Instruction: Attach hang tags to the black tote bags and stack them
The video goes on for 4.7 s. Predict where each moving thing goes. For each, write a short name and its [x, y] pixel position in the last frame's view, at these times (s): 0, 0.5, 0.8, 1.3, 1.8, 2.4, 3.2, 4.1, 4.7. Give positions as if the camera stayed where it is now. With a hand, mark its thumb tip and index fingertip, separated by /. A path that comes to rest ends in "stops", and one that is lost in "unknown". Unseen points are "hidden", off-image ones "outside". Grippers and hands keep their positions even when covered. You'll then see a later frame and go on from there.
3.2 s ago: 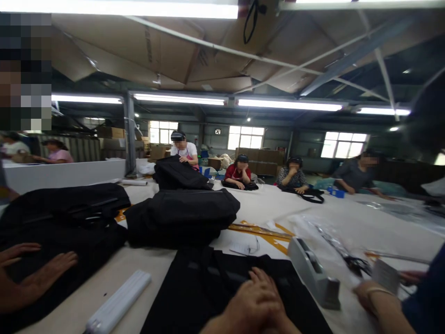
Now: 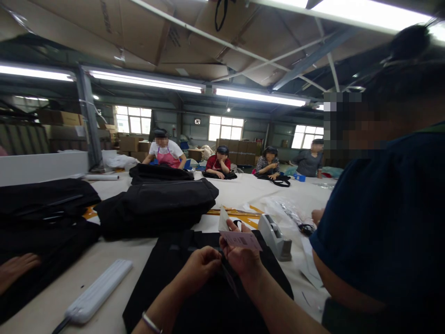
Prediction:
bunch of paper hang tags: [236, 238] [233, 258] [216, 289] [214, 285] [207, 278] [208, 274] [213, 286] [193, 289] [199, 278]
left hand: [222, 260]/[221, 261] [204, 233]/[202, 239] [196, 229]/[192, 232] [194, 226]/[189, 229] [190, 224]/[186, 229] [197, 229]/[193, 236] [196, 238]/[194, 242] [198, 266]/[203, 272] [192, 245]/[193, 252]

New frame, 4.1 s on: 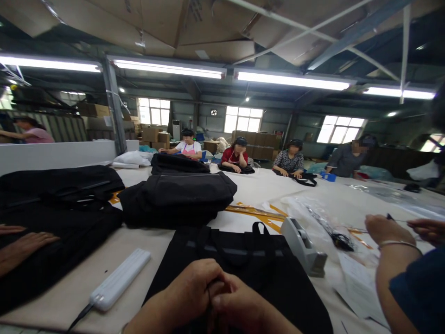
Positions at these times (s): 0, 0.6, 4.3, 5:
black tote bag: [235, 283] [235, 283] [237, 262] [237, 261]
bunch of paper hang tags: [217, 315] [222, 295] [223, 241] [216, 248]
left hand: [222, 283]/[228, 292] [212, 250]/[213, 259] [208, 232]/[213, 233] [212, 225]/[211, 227]
right hand: [215, 312]/[199, 291] [213, 261]/[214, 278] [220, 227]/[222, 229] [218, 235]/[221, 228]

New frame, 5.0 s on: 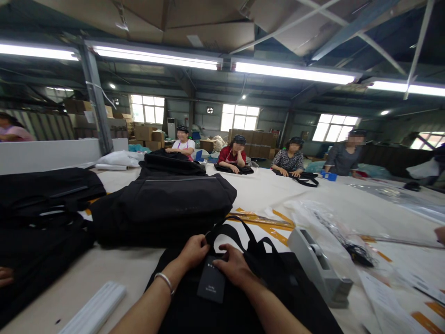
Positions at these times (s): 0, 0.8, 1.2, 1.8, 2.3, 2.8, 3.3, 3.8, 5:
bunch of paper hang tags: [212, 280] [212, 278] [215, 261] [203, 268] [207, 271] [206, 272] [207, 272] [207, 271] [212, 261]
left hand: [207, 246]/[206, 249] [207, 243]/[206, 248] [201, 240]/[202, 246] [195, 245]/[197, 250] [202, 252]/[203, 260] [202, 253]/[202, 261] [201, 254]/[202, 261] [202, 255]/[201, 262] [201, 243]/[195, 254]
right hand: [216, 263]/[219, 250] [213, 260]/[206, 251] [216, 250]/[216, 239] [205, 253]/[200, 250] [204, 252]/[202, 253] [204, 252]/[203, 254] [205, 250]/[202, 254] [207, 252]/[206, 252] [208, 250]/[206, 249]

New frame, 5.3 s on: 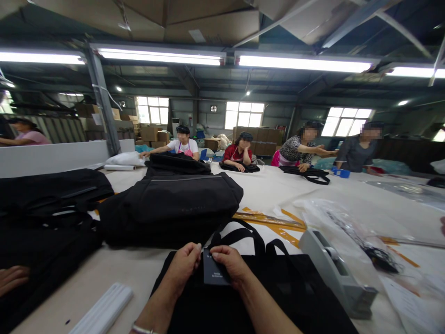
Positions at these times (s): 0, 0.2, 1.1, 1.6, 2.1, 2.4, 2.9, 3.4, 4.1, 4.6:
black tote bag: [249, 296] [249, 296] [249, 296] [249, 296] [249, 296] [249, 296] [249, 296] [247, 301] [244, 309] outside
bunch of paper hang tags: [216, 268] [211, 266] [213, 257] [213, 257] [212, 258] [212, 262] [200, 261] [185, 263] [197, 263] [191, 268]
left hand: [204, 243]/[199, 257] [206, 247]/[200, 259] [224, 301]/[218, 276] [228, 298]/[223, 289] [218, 259]/[214, 261] [217, 254]/[213, 265] [196, 255]/[195, 258] [178, 254]/[176, 253] [186, 262]/[188, 249] [218, 306]/[224, 288]
right hand: [212, 256]/[211, 252] [211, 252]/[211, 248] [218, 242]/[219, 238] [219, 242]/[219, 237] [218, 243]/[218, 239] [216, 249]/[217, 240] [223, 245]/[222, 243] [224, 245]/[222, 247] [256, 247]/[256, 233] [259, 299]/[256, 263]

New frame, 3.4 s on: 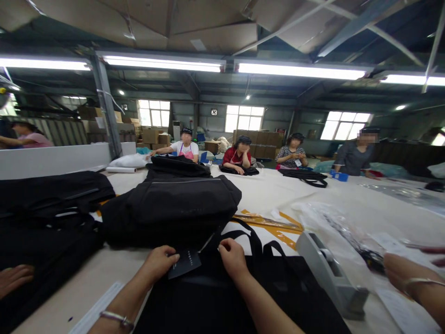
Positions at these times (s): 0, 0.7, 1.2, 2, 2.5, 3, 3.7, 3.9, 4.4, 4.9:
black tote bag: [242, 297] [239, 305] outside outside outside stops
bunch of paper hang tags: [184, 263] [196, 263] [189, 267] [192, 275] [192, 275] [192, 275] [198, 282] [197, 277] [198, 288] [207, 294]
left hand: [177, 254]/[176, 253] [185, 261]/[187, 249] [214, 302]/[221, 286] outside/[242, 331] outside/[246, 326] outside/[261, 333] [199, 301]/[199, 293] [192, 299]/[193, 294] [199, 300]/[195, 289] [214, 321]/[218, 318]
right hand: [222, 245]/[220, 247] [252, 248]/[253, 234] [254, 298]/[252, 264] outside/[266, 301] unknown

